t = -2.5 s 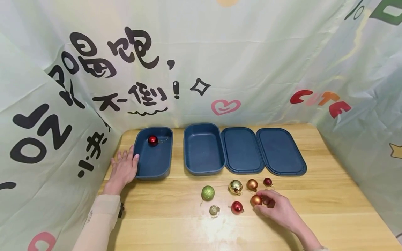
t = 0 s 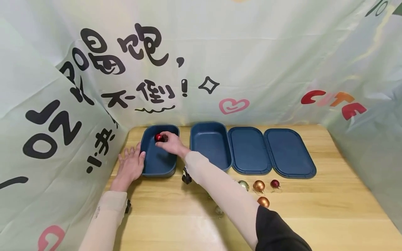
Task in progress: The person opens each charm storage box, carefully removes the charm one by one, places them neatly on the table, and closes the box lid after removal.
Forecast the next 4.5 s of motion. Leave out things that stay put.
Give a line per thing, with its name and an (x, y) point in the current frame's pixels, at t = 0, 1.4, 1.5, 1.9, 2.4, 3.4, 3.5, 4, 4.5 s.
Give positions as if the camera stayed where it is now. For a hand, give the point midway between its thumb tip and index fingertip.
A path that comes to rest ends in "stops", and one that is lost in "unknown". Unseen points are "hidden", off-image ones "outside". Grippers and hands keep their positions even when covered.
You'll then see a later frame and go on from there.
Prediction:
large shiny red ball ornament: (159, 138) (152, 142) (152, 142) (151, 145) (149, 149) (166, 145) (169, 146) (190, 151) (209, 159)
right hand: (160, 140) (155, 143) (154, 144) (154, 147) (152, 150) (169, 145) (172, 146) (194, 152) (212, 160)

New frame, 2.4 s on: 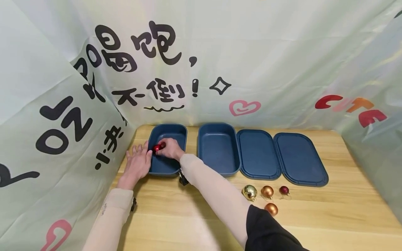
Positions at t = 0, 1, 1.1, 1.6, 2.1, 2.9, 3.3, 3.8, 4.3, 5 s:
large shiny red ball ornament: (157, 149) (174, 145) (177, 146) (199, 152) (217, 161) (247, 168) (259, 174) (279, 189) (291, 205) (294, 210)
right hand: (159, 149) (177, 145) (180, 146) (202, 154) (220, 163) (251, 172) (265, 178) (283, 192) (297, 208) (299, 212)

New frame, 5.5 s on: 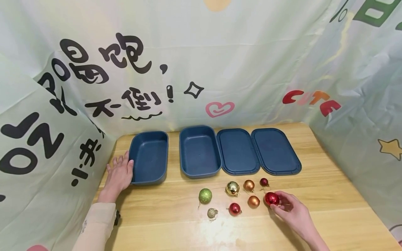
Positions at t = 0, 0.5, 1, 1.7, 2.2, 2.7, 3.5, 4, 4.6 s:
right hand: (277, 201) (277, 201) (278, 200) (277, 200) (282, 196) (282, 169) (281, 147) (293, 147) (300, 153)

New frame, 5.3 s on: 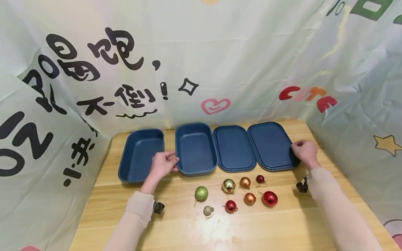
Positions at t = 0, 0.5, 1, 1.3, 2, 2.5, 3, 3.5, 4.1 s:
larger blue box lid: (273, 146) (273, 142) (271, 139) (270, 137) (256, 136) (241, 136) (229, 135) (221, 137) (220, 136)
left hand: (180, 156) (180, 156) (180, 156) (180, 156) (180, 156) (181, 156) (181, 156) (181, 156) (202, 134)
right hand: (299, 146) (297, 134) (290, 129) (286, 127) (269, 124) (253, 123) (239, 123) (227, 125) (227, 126)

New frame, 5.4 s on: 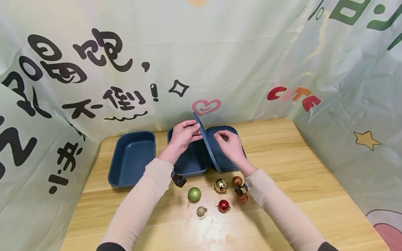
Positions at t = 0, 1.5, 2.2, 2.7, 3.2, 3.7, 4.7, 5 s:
larger blue box lid: (207, 142) (196, 146) (191, 148) stops
left hand: (203, 123) (178, 134) (171, 138) (169, 140) (170, 141) stops
right hand: (218, 135) (220, 151) (215, 150) (211, 151) stops

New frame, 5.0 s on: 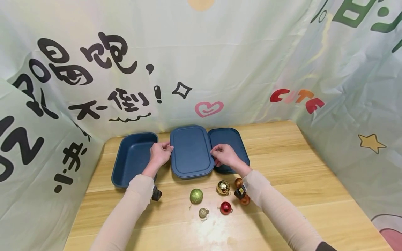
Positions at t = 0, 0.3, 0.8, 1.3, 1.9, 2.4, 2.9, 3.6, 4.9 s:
left hand: (174, 144) (174, 144) (174, 144) (174, 145) (170, 142) (148, 142) (127, 147) (106, 160) (115, 165)
right hand: (214, 153) (214, 153) (214, 153) (214, 153) (229, 147) (245, 148) (250, 151) (249, 153) (249, 143)

